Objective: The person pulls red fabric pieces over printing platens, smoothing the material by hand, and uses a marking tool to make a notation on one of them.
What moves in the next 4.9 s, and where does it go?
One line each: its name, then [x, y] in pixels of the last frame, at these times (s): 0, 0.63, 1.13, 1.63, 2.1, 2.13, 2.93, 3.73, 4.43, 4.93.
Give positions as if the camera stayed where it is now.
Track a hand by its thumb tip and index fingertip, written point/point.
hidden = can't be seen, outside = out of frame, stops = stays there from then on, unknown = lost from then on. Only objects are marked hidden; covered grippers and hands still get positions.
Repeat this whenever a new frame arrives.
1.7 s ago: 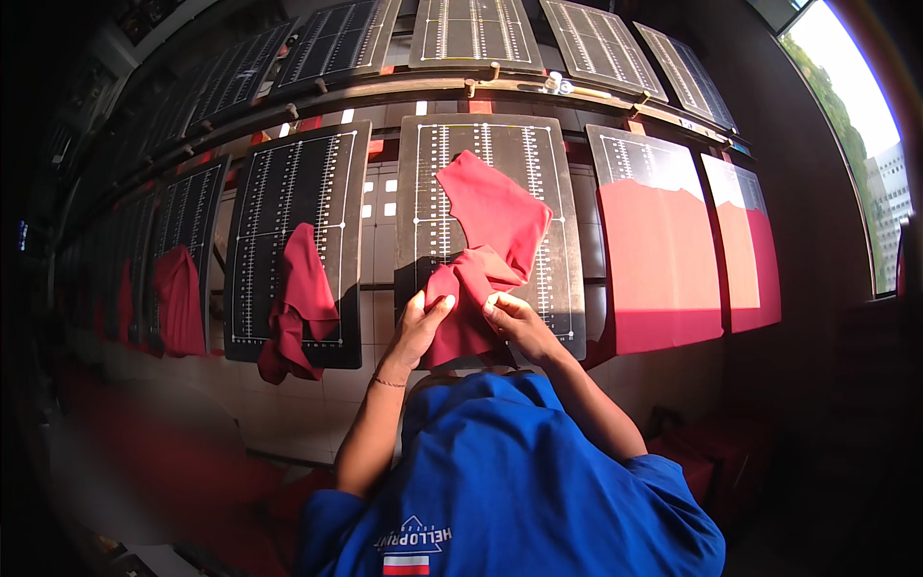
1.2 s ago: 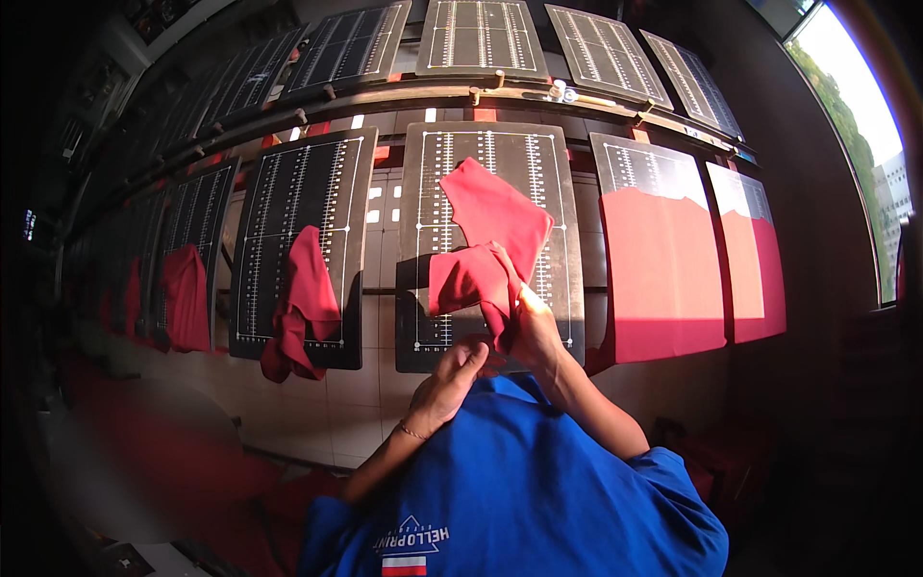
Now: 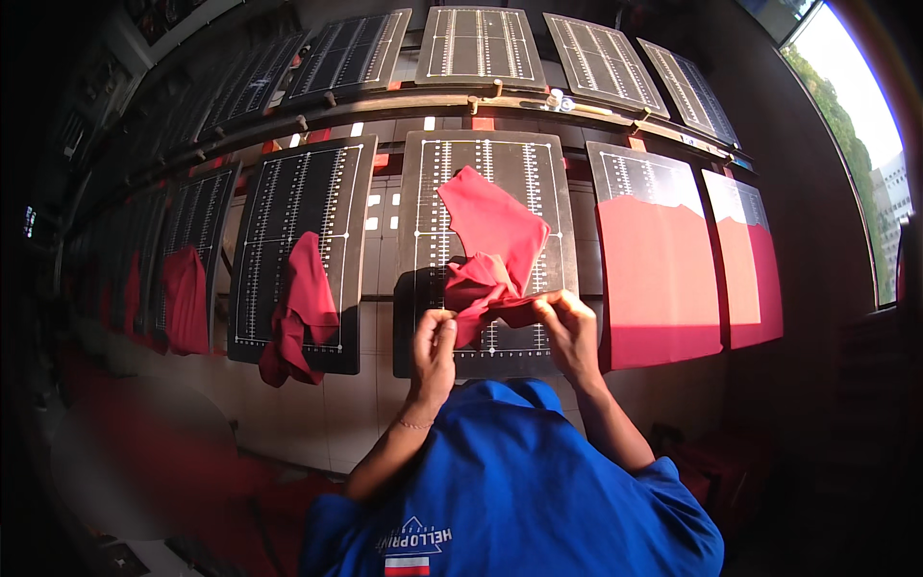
red fabric piece: [490, 255] [520, 91] [605, 10] [498, 254] [478, 259] [478, 262] [490, 305] [488, 274] [488, 280] [485, 282]
left hand: [449, 324]/[454, 326] [236, 1]/[236, 1] unknown
right hand: [539, 303]/[535, 306] [762, 66]/[755, 61] [895, 239]/[897, 219] [645, 364]/[643, 364] [578, 333]/[562, 337] [580, 346]/[565, 350] [592, 388]/[589, 386] [585, 212]/[584, 218] [579, 214]/[586, 212] [478, 232]/[482, 198]

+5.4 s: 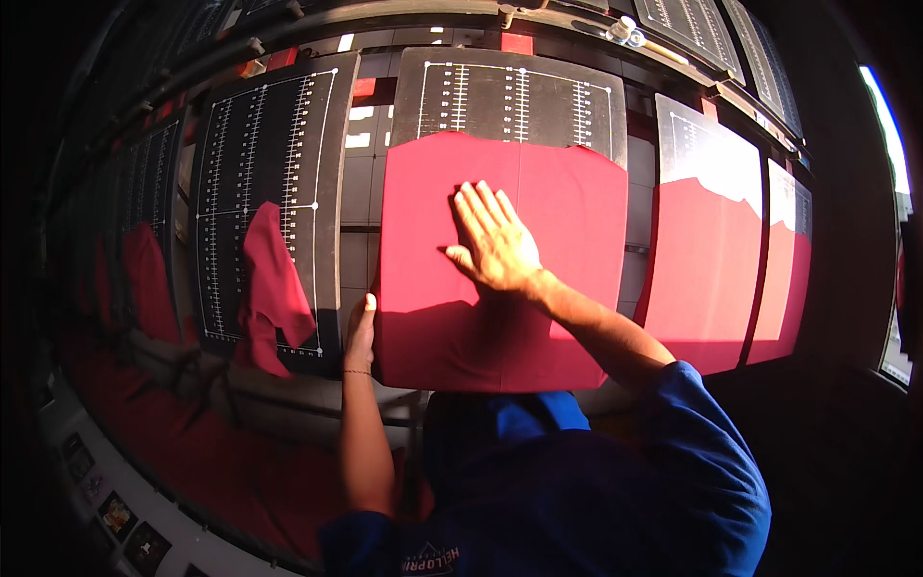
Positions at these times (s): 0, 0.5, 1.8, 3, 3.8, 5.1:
red fabric piece: [274, 288] [274, 288] [274, 288] [274, 288] [267, 287] [218, 245]
left hand: [364, 298]/[385, 298] [353, 399]/[355, 400] [430, 189]/[401, 155] [490, 383]/[493, 337] [220, 260]/[223, 254] [205, 341]/[205, 333]
right hand: [459, 262]/[467, 211] [368, 275]/[367, 218] [516, 369]/[539, 329] [517, 272]/[574, 242] [311, 370]/[324, 331] [211, 316]/[227, 293]

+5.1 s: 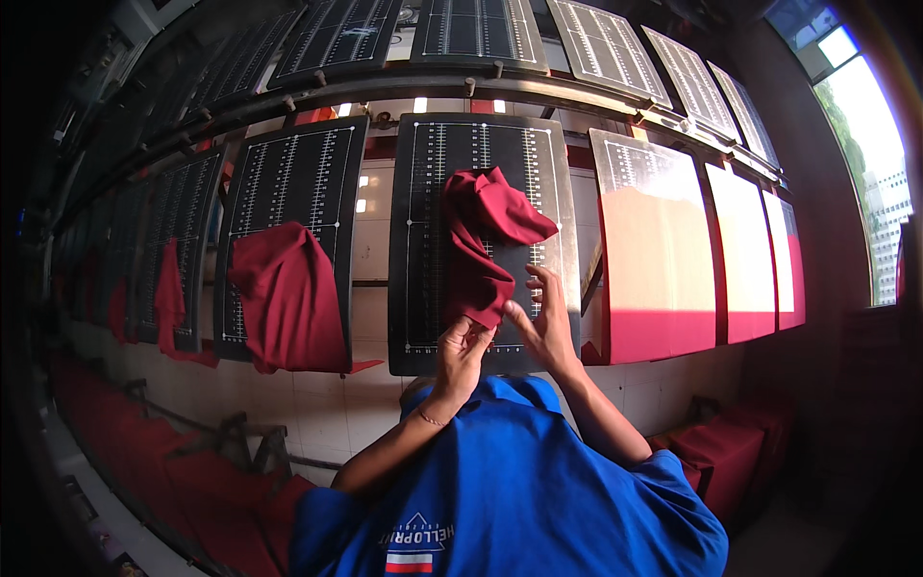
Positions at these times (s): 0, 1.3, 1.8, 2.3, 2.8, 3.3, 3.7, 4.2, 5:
red fabric piece: [483, 242] [615, 148] [493, 263] [480, 279] [483, 291] [484, 281] [486, 269] [487, 273] [484, 277]
left hand: [493, 326]/[496, 317] [52, 345]/[55, 313] [371, 390]/[366, 394] [364, 378]/[365, 391] [372, 340]/[389, 343] [376, 223]/[379, 228] [386, 192]/[386, 194] [386, 193]/[383, 198] [371, 329]/[389, 331]
right hand: [510, 298]/[523, 279] [867, 275]/[862, 255] [602, 375]/[603, 376] [579, 343]/[567, 341] [580, 343]/[566, 354] [589, 222]/[588, 226] [595, 206]/[593, 210] [591, 208]/[591, 212] [584, 314]/[565, 322]

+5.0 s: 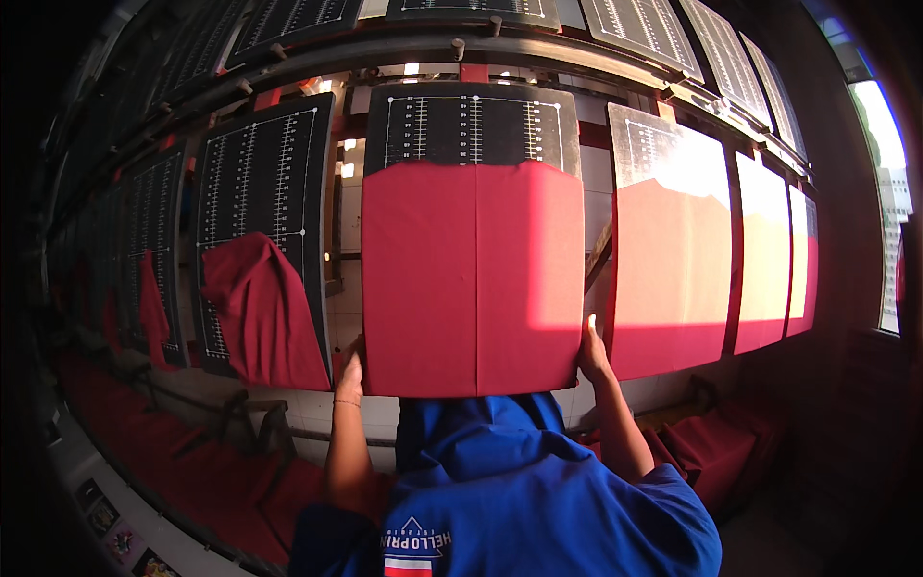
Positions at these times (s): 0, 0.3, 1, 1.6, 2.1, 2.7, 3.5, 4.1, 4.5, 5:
left hand: [353, 333]/[374, 330] [355, 331]/[369, 330] [373, 410]/[384, 413] [391, 433]/[392, 429] [454, 326]/[430, 289] [548, 381]/[552, 340] [384, 362]/[378, 332] [329, 385]/[314, 370] [322, 383]/[318, 383] [209, 315]/[198, 291]
right hand: [585, 319]/[564, 321] [588, 325]/[595, 313] [461, 345]/[440, 304] [382, 182]/[401, 138] [538, 183]/[566, 153] [547, 192]/[570, 161] [492, 169]/[537, 142] [476, 386]/[517, 362] [357, 405]/[365, 374] [309, 358]/[309, 343]

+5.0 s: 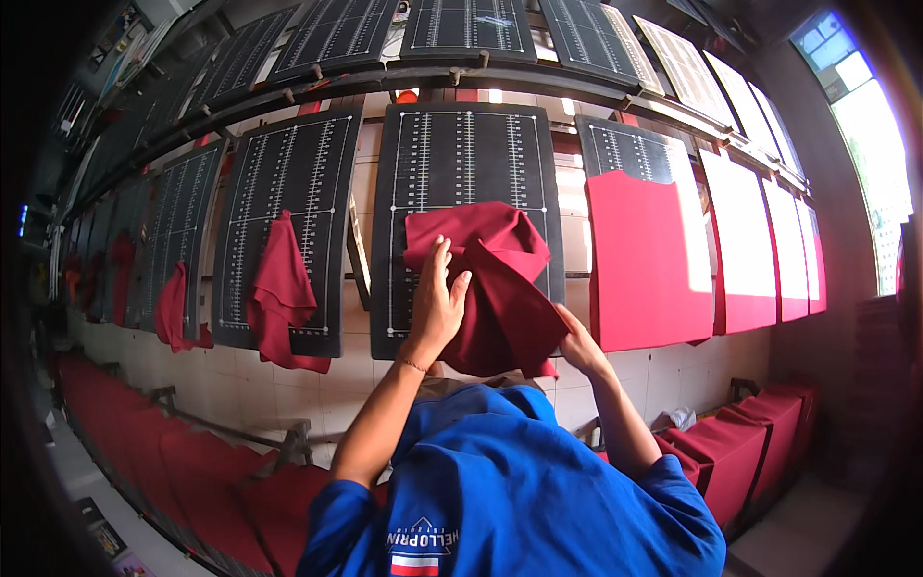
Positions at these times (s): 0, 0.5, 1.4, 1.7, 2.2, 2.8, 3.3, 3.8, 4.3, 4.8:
red fabric piece: [487, 286] [470, 275] [476, 271] [476, 271] [522, 419] outside [464, 245] [459, 254] [469, 270] [466, 269]
left hand: [464, 270]/[450, 243] [463, 354]/[464, 347] [500, 343]/[494, 334] [475, 314]/[479, 317] unknown
right hand: [548, 325]/[536, 315] [489, 333]/[501, 329] [532, 284]/[531, 286] [501, 316]/[507, 319] [843, 263]/[856, 248] [880, 221]/[886, 208] [606, 382]/[599, 371] [564, 354]/[553, 355] [574, 378]/[566, 377] [574, 229]/[548, 241]

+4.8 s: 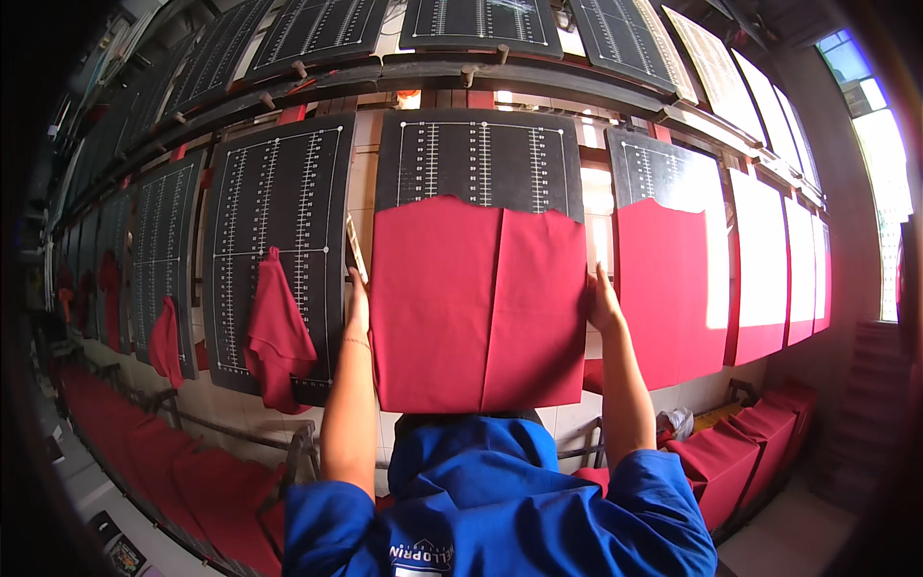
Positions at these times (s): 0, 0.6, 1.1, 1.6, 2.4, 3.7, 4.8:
left hand: [353, 266]/[389, 273] [350, 213]/[349, 220] [357, 215]/[353, 223] [370, 274]/[369, 267] [361, 381]/[375, 376] [368, 460]/[380, 464] [438, 227]/[405, 197]
right hand: [598, 261]/[568, 270] [600, 215]/[595, 218] [589, 209]/[590, 212] [526, 196]/[542, 166] [603, 388]/[584, 377] [473, 418]/[446, 393] [509, 416]/[500, 381]

